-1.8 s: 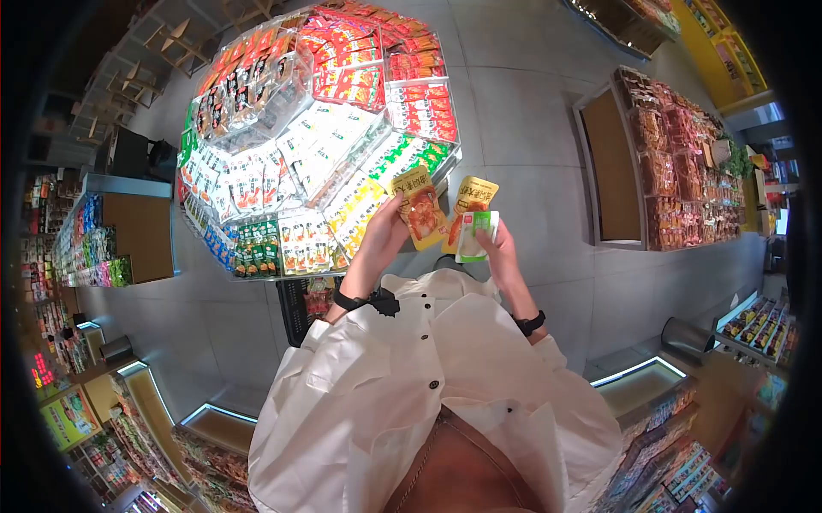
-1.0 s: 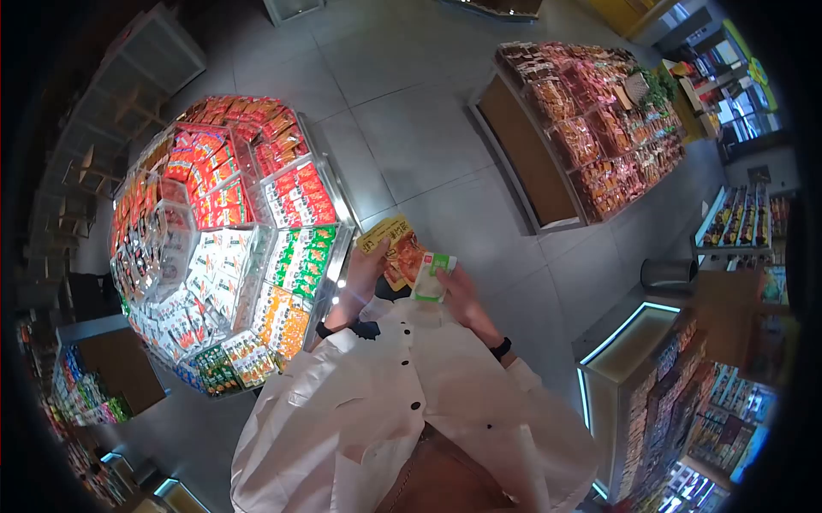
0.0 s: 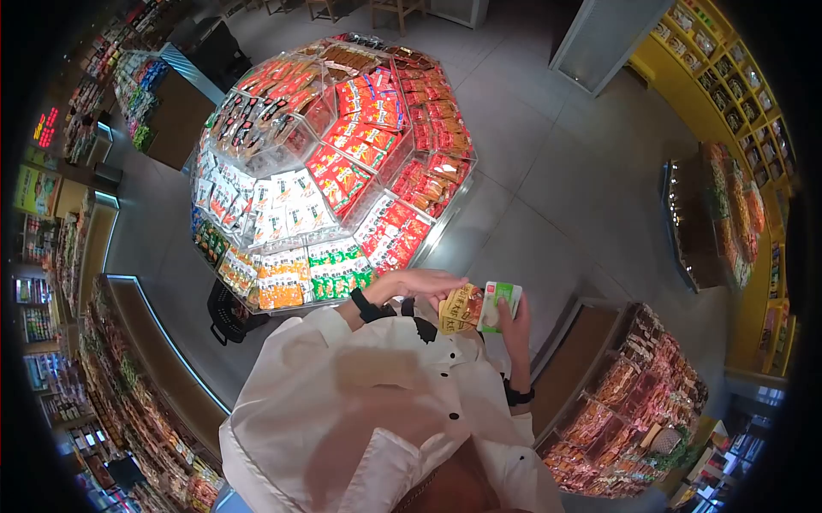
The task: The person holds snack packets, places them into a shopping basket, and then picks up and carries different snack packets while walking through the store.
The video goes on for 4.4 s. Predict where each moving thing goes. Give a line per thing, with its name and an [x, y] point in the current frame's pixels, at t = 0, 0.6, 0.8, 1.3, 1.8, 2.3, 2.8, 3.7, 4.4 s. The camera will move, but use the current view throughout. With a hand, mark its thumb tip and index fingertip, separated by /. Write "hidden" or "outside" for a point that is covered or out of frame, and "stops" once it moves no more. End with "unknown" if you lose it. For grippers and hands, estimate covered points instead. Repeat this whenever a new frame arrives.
yellow snack packet: [462, 308] [529, 279] [507, 279] [388, 287] [340, 318] [291, 381] [261, 429] [229, 418] [171, 367]
yellow snack packet: [455, 314] [527, 288] [507, 291] [402, 299] [352, 319] [312, 319] [279, 353] [234, 423] [172, 373]
green and white snack packet: [500, 307] [549, 245] [524, 237] [489, 243] [399, 313] [351, 301] [306, 340] [233, 397] [163, 332]
left hand: [466, 280]/[466, 301] [545, 262]/[538, 264] [504, 256]/[504, 256] [380, 283]/[379, 272] [342, 313]/[331, 305] [293, 388]/[277, 372] [264, 439]/[248, 426] [225, 419]/[222, 414] [167, 368]/[167, 365]
right hand: [503, 298]/[504, 293] [553, 228]/[547, 227] [534, 213]/[524, 214] [493, 214]/[484, 220] [368, 304]/[366, 300] [318, 303]/[317, 302] [278, 338]/[279, 337] [227, 396]/[224, 389] [163, 332]/[165, 326]

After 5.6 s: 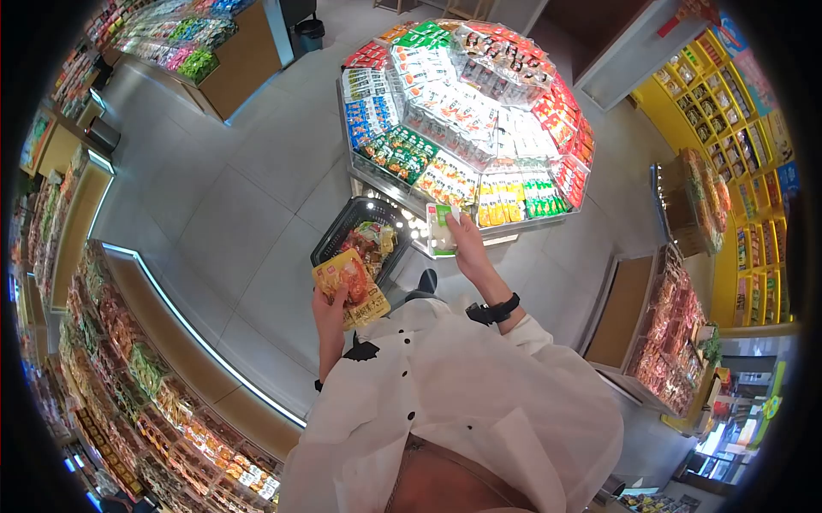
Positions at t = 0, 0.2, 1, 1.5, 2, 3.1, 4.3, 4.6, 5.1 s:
yellow snack packet: [352, 287] [357, 290] [386, 258] [395, 251] [348, 283] [326, 367] [277, 406] [255, 433] [226, 421]
yellow snack packet: [344, 295] [349, 297] [375, 263] [385, 257] hidden [325, 378] [274, 416] [255, 443] hidden
green and white snack packet: [443, 230] [454, 209] [503, 153] [510, 158] [459, 177] [325, 246] [282, 317] [244, 367] [197, 317]
left hand: [345, 284]/[337, 272] [349, 285]/[340, 274] [375, 252]/[365, 245] [385, 243]/[372, 235] [345, 280]/[330, 276] [322, 369]/[306, 367] [269, 409]/[262, 403] [250, 436]/[244, 431] [220, 423]/[214, 425]
right hand: [448, 217]/[443, 211] [457, 209]/[458, 194] [501, 158]/[501, 148] [508, 162]/[510, 158] [455, 178]/[458, 172] [328, 245]/[322, 234] [281, 315]/[278, 310] [250, 371]/[255, 367] [200, 324]/[202, 317]

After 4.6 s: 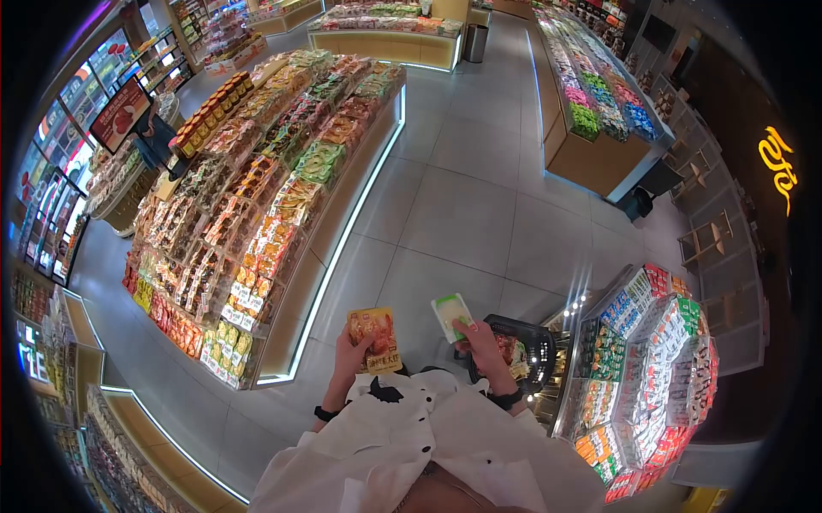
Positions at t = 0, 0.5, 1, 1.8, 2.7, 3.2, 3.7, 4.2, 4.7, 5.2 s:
yellow snack packet: [376, 339] [368, 298] [398, 192] [403, 85] [433, 42] [426, 30] [431, 17] [420, 11] [427, 9] [451, 5]
yellow snack packet: [362, 340] hidden hidden [391, 87] [424, 41] [419, 29] [425, 16] [415, 10] [422, 8] [446, 4]
green and white snack packet: [452, 317] [467, 248] [477, 188] [466, 100] [472, 45] [471, 31] [460, 21] [448, 4] [451, 6] [476, 13]
left hand: [375, 335]/[369, 324] [365, 293]/[349, 280] [395, 188]/[381, 185] [399, 81]/[393, 83] [431, 40]/[428, 42] [423, 28]/[420, 30] [430, 15]/[428, 17] [418, 9]/[416, 11] [426, 7]/[424, 9] [450, 3]/[450, 5]
right hand: [456, 326]/[454, 327] [465, 254]/[466, 252] [478, 180]/[475, 181] [465, 97]/[466, 102] [476, 43]/[475, 46] [475, 29]/[472, 30] [461, 20]/[462, 22] [446, 4]/[447, 6] [451, 6]/[451, 6] [476, 11]/[479, 14]

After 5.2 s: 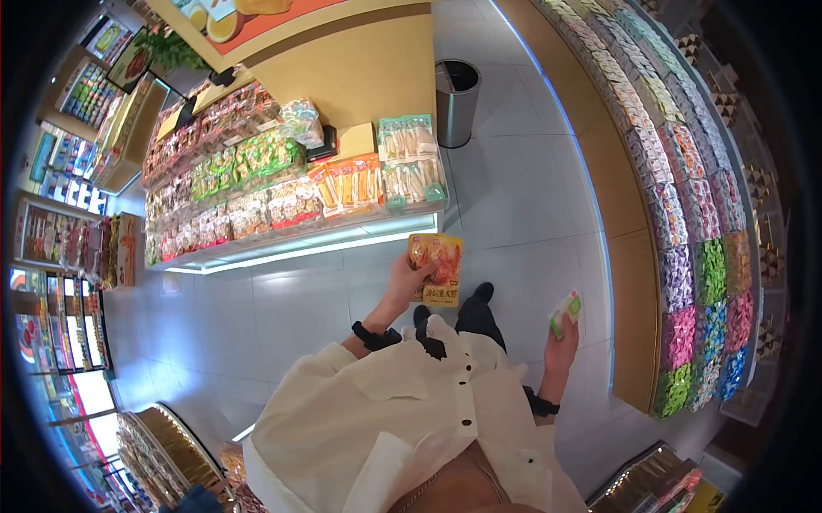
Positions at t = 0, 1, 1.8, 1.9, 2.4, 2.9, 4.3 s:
yellow snack packet: [442, 269] [542, 108] [536, 20] [529, 11] outside outside outside
yellow snack packet: [419, 263] [526, 102] [524, 16] [517, 8] outside outside outside
green and white snack packet: [565, 313] [596, 108] [594, 48] [587, 34] outside outside outside
left hand: [437, 261]/[434, 253] [538, 100]/[531, 100] [533, 15]/[526, 17] [525, 6]/[518, 8] outside outside outside
right hand: [569, 316]/[571, 306] [601, 103]/[596, 106] [592, 46]/[591, 49] [585, 33]/[585, 36] outside outside outside

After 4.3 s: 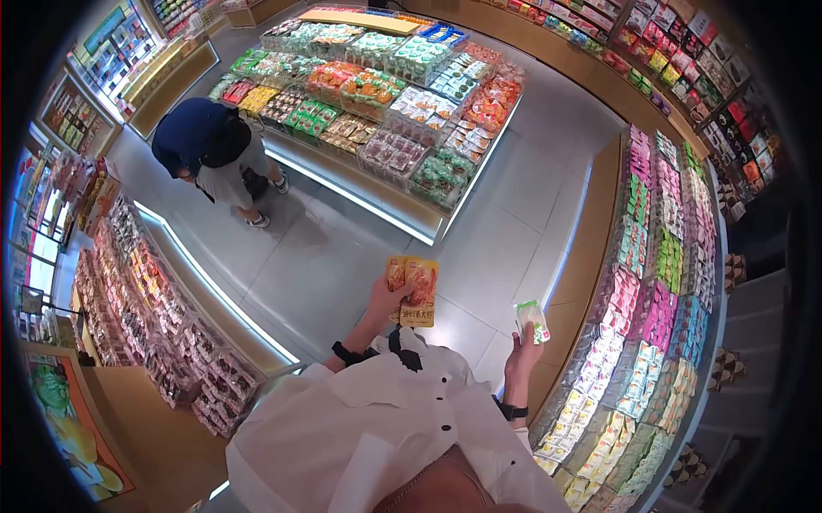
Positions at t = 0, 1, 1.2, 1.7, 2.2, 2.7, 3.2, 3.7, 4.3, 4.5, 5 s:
yellow snack packet: [419, 291] [442, 221] [433, 249] [393, 383] [399, 475] outside outside outside outside outside outside
yellow snack packet: [397, 282] [424, 229] [417, 263] [391, 405] [408, 491] outside outside outside outside outside outside
green and white snack packet: [530, 322] [498, 155] [451, 201] [368, 293] [341, 440] [285, 485] outside outside outside outside outside
left hand: [415, 281]/[411, 272] [434, 217]/[424, 218] [425, 248]/[414, 251] [389, 391]/[382, 394] [398, 484]/[397, 485] outside outside outside outside outside outside
right hand: [533, 323]/[537, 319] [500, 156]/[495, 153] [460, 202]/[453, 198] [371, 294]/[363, 291] [335, 442]/[334, 437] [278, 487]/[281, 485] outside outside outside outside outside

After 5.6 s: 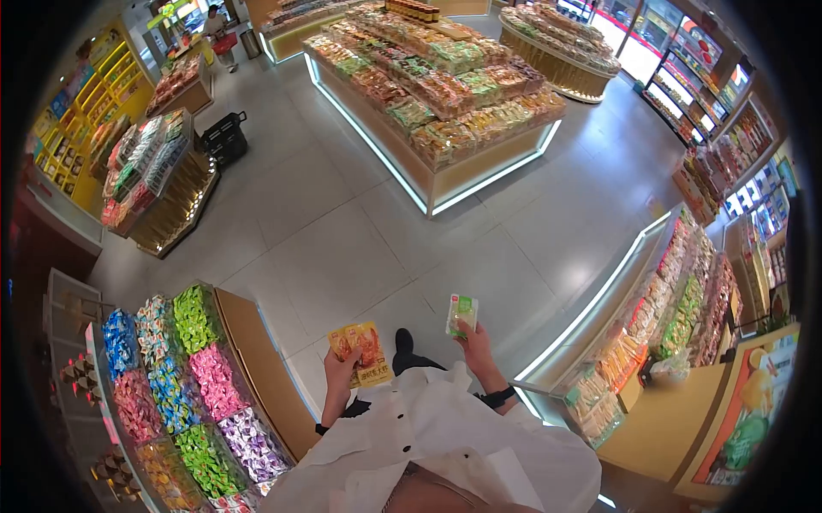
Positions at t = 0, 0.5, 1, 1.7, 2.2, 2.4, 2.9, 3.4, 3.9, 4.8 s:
yellow snack packet: [367, 354] [323, 253] [301, 147] [262, 109] [249, 97] [246, 90] [256, 45] [258, 40] [269, 37] [267, 30]
yellow snack packet: [344, 351] [304, 256] [287, 148] [252, 114] [241, 102] [238, 92] [250, 47] [252, 42] [265, 38] [265, 30]
green and white snack packet: [461, 315] [382, 213] [351, 127] [302, 81] [269, 70] [271, 63] [289, 53] [260, 38] [271, 36] [271, 29]
left hand: [358, 345]/[351, 339] [317, 247]/[314, 247] [296, 141]/[295, 143] [258, 107]/[255, 112] [248, 95]/[247, 99] [242, 88]/[241, 92] [254, 43]/[254, 46] [255, 39]/[254, 41] [265, 35]/[269, 37] [260, 32]/[262, 32]
right hand: [462, 321]/[461, 316] [384, 218]/[387, 217] [353, 126]/[353, 131] [302, 80]/[303, 85] [269, 69]/[269, 73] [271, 61]/[272, 66] [285, 54]/[289, 55] [260, 38]/[260, 40] [268, 35]/[270, 38] [268, 28]/[270, 30]

